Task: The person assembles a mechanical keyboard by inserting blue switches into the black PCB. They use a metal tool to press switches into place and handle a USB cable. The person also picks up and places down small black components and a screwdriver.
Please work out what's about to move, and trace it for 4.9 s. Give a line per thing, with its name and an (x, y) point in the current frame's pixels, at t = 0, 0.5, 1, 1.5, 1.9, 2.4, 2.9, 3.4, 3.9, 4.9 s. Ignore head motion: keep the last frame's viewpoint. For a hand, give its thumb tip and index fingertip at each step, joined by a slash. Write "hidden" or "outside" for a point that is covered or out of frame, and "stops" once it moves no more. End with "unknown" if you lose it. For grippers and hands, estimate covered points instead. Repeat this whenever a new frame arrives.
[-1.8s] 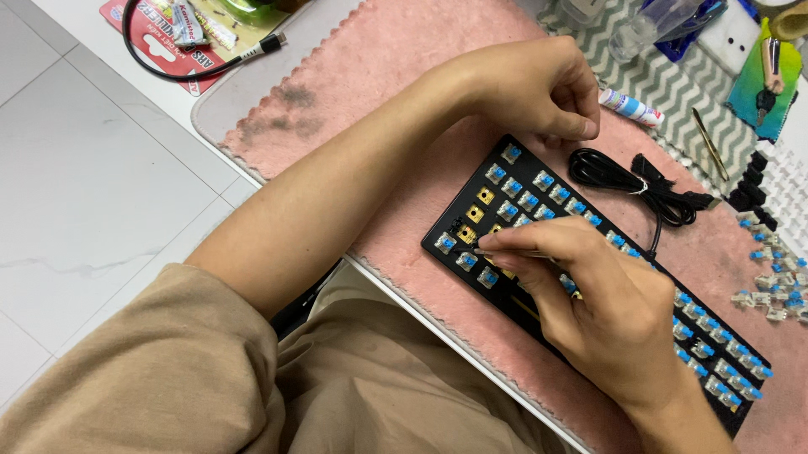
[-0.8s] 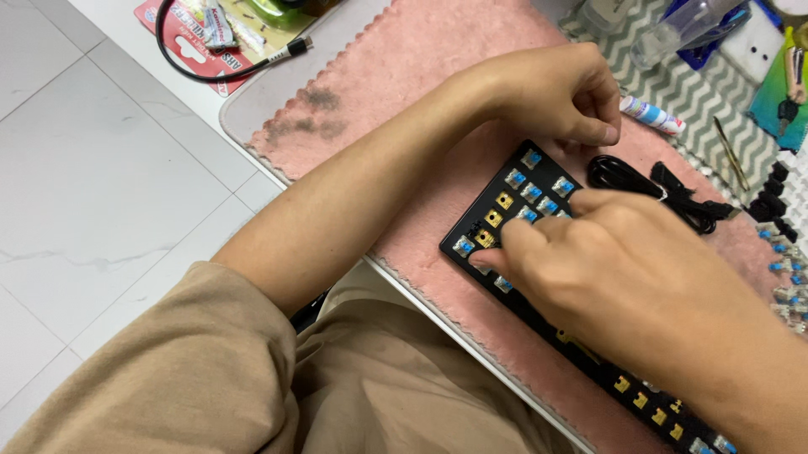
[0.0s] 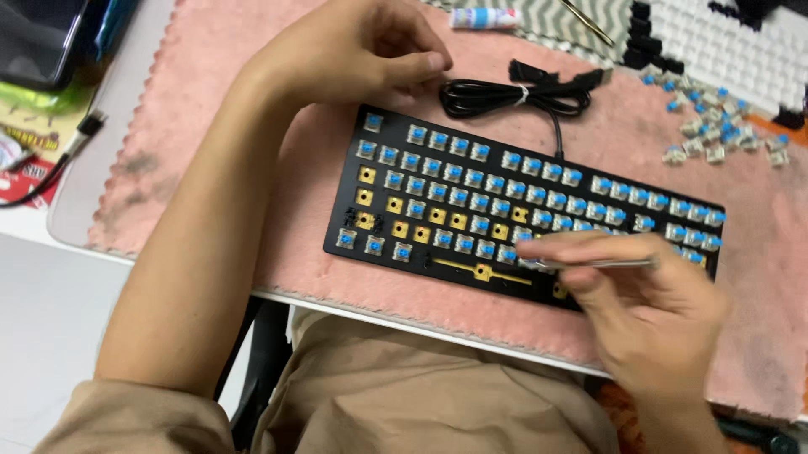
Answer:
small silver screwdriver: (600, 264) (530, 265) (498, 270) (499, 265) (499, 261) (500, 256) (524, 266) (551, 277) (579, 288) (572, 285)
left hand: (442, 63)/(443, 74) (444, 67)/(445, 80) (443, 67)/(444, 84) (452, 147)/(456, 114) (504, 276)/(468, 266) (495, 279)/(527, 274) (502, 293)/(504, 251) (498, 288)/(479, 288) (570, 307)/(568, 291) (566, 302)/(562, 285)
right hand: (568, 269)/(562, 262) (510, 265)/(507, 258) (466, 284)/(495, 278) (426, 301)/(523, 282) (426, 312)/(516, 259) (594, 276)/(614, 239) (518, 294)/(498, 266) (501, 294)/(493, 272) (563, 296)/(574, 275) (563, 293)/(570, 273)

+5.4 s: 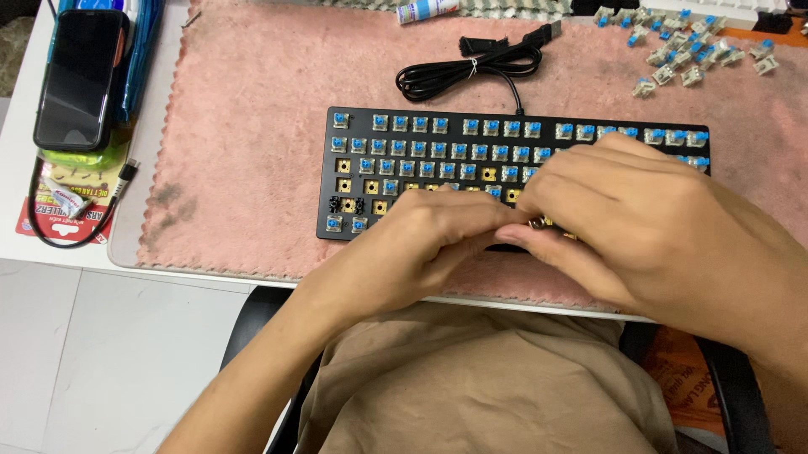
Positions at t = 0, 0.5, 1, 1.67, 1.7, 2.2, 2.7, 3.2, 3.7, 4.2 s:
small silver screwdriver: (535, 223) hidden hidden (600, 203) (621, 194) (643, 230) (637, 235) (630, 235) (633, 250) (620, 269)
left hand: (506, 236)/(512, 246) (490, 230)/(495, 240) (495, 222)/(473, 242) (470, 248)/(465, 178) (469, 249)/(460, 176) (471, 247)/(458, 178) (472, 247)/(460, 177) (473, 246)/(460, 176) (470, 250)/(452, 181) (457, 254)/(439, 182)
right hand: (509, 242)/(540, 225) (480, 251)/(541, 222) (476, 237)/(527, 230) (568, 227)/(586, 208) (590, 219)/(612, 195) (597, 238)/(618, 222) (596, 239)/(614, 228) (588, 239)/(612, 220) (591, 281)/(613, 246) (618, 292)/(616, 257)

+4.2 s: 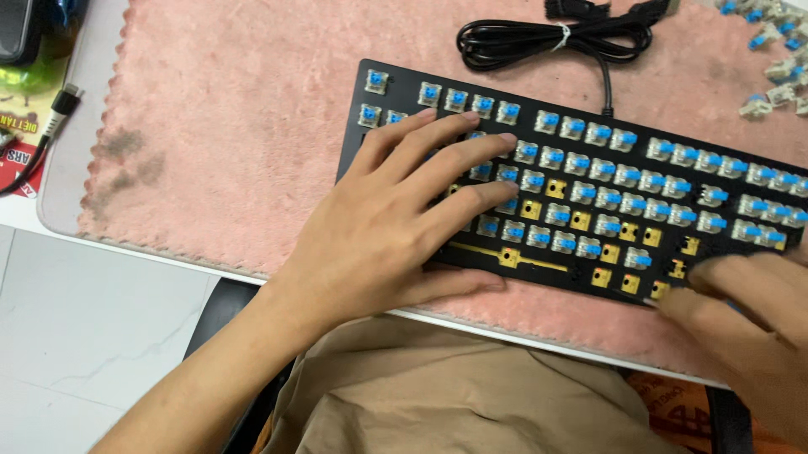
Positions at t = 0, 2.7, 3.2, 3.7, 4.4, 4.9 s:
black mechanical keyboard with blue switches: (578, 202) hidden hidden (409, 204) (609, 194) (626, 183)
small silver screwdriver: (669, 309) outside outside outside hidden hidden
right hand: (661, 334)/(667, 295) outside outside outside (725, 380)/(696, 335) unknown

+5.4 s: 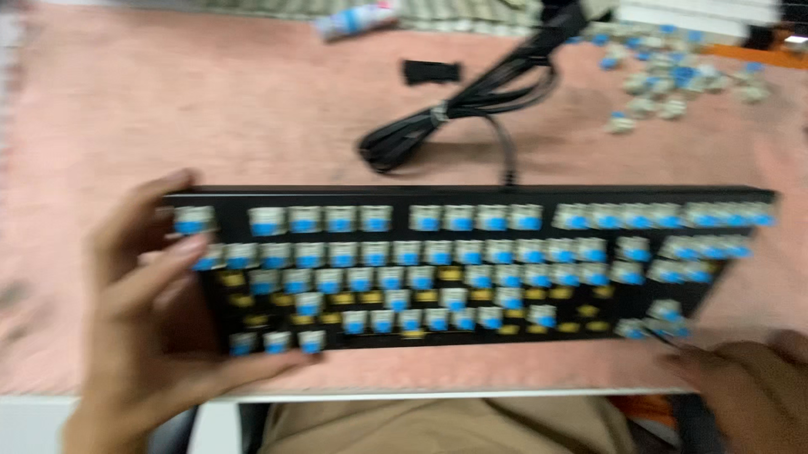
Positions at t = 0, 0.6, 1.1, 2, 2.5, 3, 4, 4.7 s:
black mechanical keyboard with blue switches: (461, 271) (449, 286) (457, 278) (457, 278) (457, 278) (460, 276) (463, 288) (461, 285)
small silver screwdriver: (669, 340) (708, 307) outside outside outside outside hidden hidden
gold metal tweezers: outside outside outside outside outside outside hidden (475, 362)
left hand: (304, 358)/(207, 237) (295, 384)/(195, 227) (298, 350)/(239, 200) (299, 375)/(260, 226) (300, 402)/(242, 256) (307, 392)/(171, 193) (290, 418)/(162, 242) (294, 398)/(152, 269)
right hand: (689, 393)/(667, 361) (737, 341)/(704, 307) (588, 1)/outside outside (512, 336)/(501, 311) (675, 276)/(675, 259) outside (487, 373)/(449, 342)

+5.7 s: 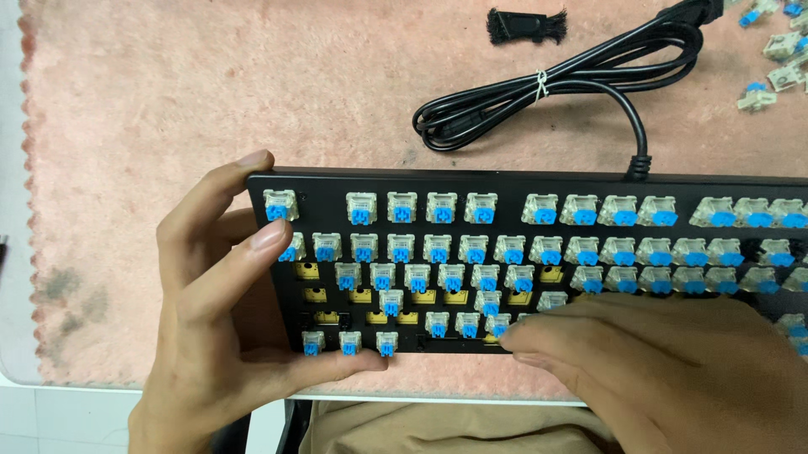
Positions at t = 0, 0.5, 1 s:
right hand: outside/(510, 323) (565, 368)/(521, 307) (558, 336)/(507, 289)

